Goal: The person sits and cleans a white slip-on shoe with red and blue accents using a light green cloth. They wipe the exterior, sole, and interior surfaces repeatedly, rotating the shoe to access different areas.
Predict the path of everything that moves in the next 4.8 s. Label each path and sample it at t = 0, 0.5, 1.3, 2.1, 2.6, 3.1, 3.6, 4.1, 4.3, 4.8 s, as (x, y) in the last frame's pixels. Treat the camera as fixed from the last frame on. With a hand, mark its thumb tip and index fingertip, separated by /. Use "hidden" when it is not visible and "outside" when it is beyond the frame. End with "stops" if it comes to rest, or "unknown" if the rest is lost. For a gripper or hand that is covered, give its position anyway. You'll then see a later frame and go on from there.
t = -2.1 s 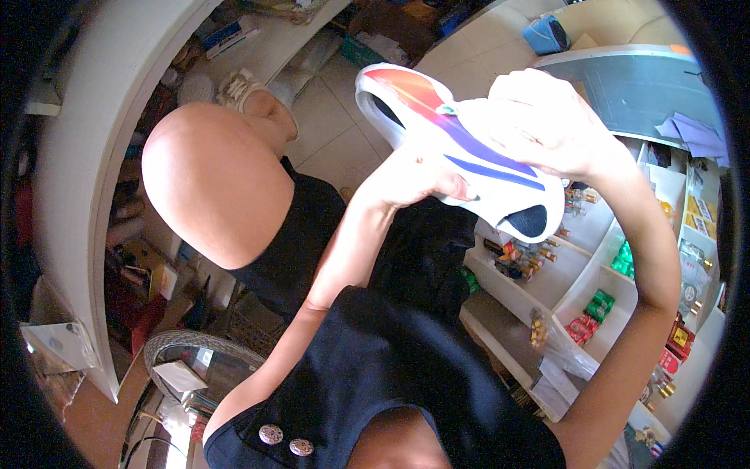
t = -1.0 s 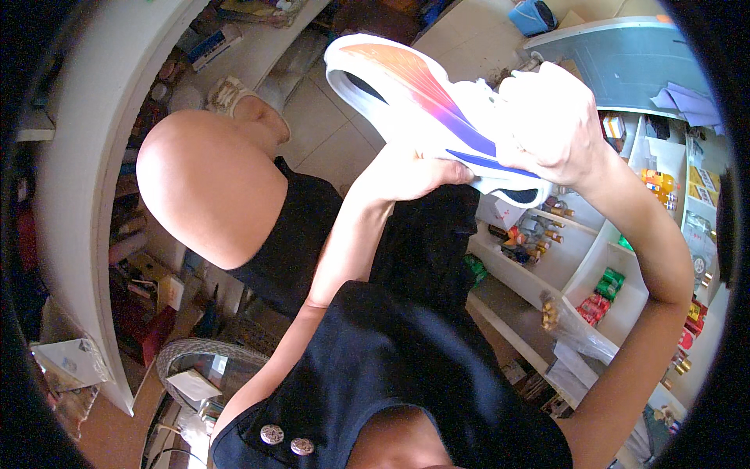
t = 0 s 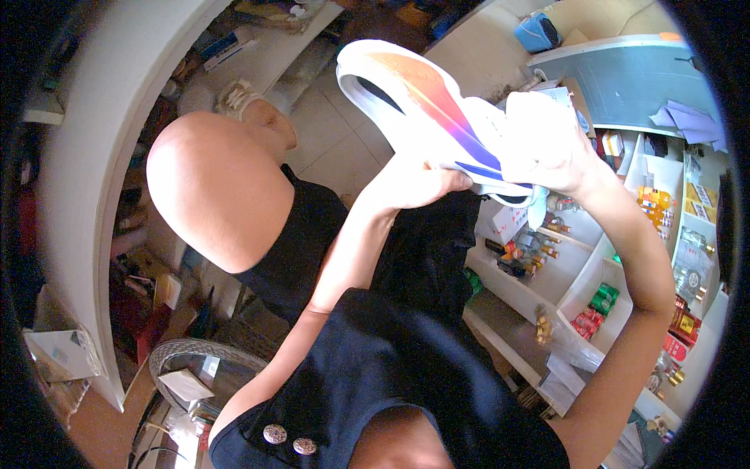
white slip-on shoe with red and blue accents: (436, 120) (389, 106) (382, 128) (401, 96) (410, 111) (403, 120) (426, 127) (420, 94) (424, 90) (436, 75)
light green cloth: (527, 164) (560, 113) (445, 172) (530, 144) (576, 126) (467, 52) (497, 48) (497, 97) (476, 66) (524, 103)
left hand: (464, 178)/(468, 147) (449, 135)/(443, 105) (446, 129)/(437, 97) (454, 122)/(444, 94) (465, 144)/(463, 112) (470, 155)/(460, 108) (468, 150)/(462, 118) (465, 136)/(463, 107) (420, 118)/(452, 79) (317, 98)/(434, 61)
right hand: (502, 150)/(512, 125) (589, 92)/(577, 68) (455, 110)/(444, 111) (588, 101)/(542, 78) (593, 135)/(597, 119) (463, 105)/(484, 50) (487, 81)/(485, 52) (504, 124)/(496, 98) (479, 90)/(480, 60) (514, 120)/(515, 107)

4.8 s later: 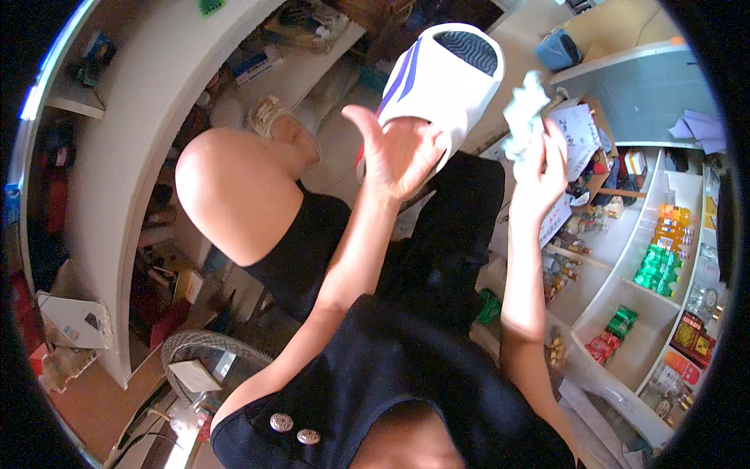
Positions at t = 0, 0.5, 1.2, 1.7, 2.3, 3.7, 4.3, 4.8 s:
white slip-on shoe with red and blue accents: (436, 91) (416, 74) (412, 119) (389, 94) (428, 100) (456, 113) (461, 133) (456, 155)
light green cloth: (526, 115) (429, 132) (394, 40) (464, 157) (472, 149) (501, 83) (503, 84) (468, 60)
left hand: (330, 114)/(434, 78) (323, 105)/(405, 70) (381, 98)/(412, 82) (332, 91)/(360, 62) (430, 108)/(441, 106) (445, 115)/(437, 97) (469, 157)/(444, 153) (447, 132)/(429, 142)
right hand: (517, 132)/(519, 120) (449, 144)/(446, 126) (431, 70)/(430, 43) (477, 153)/(458, 134) (491, 129)/(478, 116) (490, 82)/(498, 77) (496, 93)/(500, 59) (460, 80)/(461, 70)

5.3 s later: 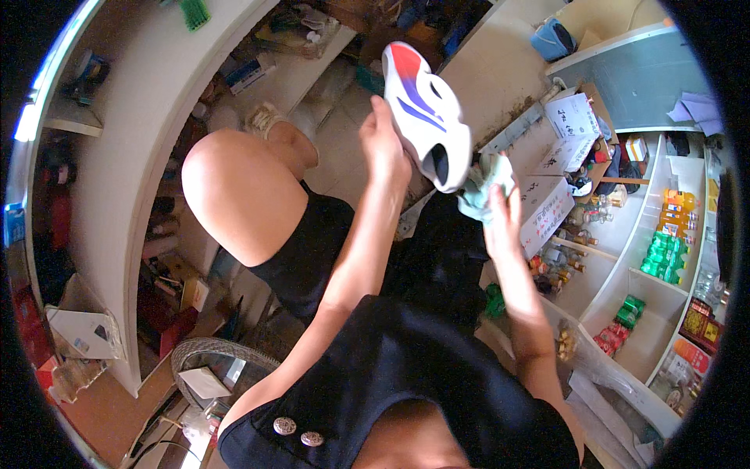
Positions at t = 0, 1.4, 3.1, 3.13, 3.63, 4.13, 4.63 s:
white slip-on shoe with red and blue accents: (425, 117) (423, 82) (504, 131) (479, 114) (265, 230) (350, 114) (364, 99)
light green cloth: (484, 185) (454, 158) (423, 230) (420, 222) (147, 68) (147, 68) hidden
left hand: (384, 97)/(402, 102) (372, 107)/(410, 89) (219, 218)/(449, 48) (230, 194)/(417, 47) (216, 271)/(241, 228) (302, 117)/(336, 112) (349, 76)/(356, 84)
right hand: (490, 183)/(494, 162) (457, 170)/(455, 148) (425, 197)/(430, 177) (422, 190)/(428, 170) (193, 21)/outside (497, 231)/(494, 229) (444, 251)/(444, 252)

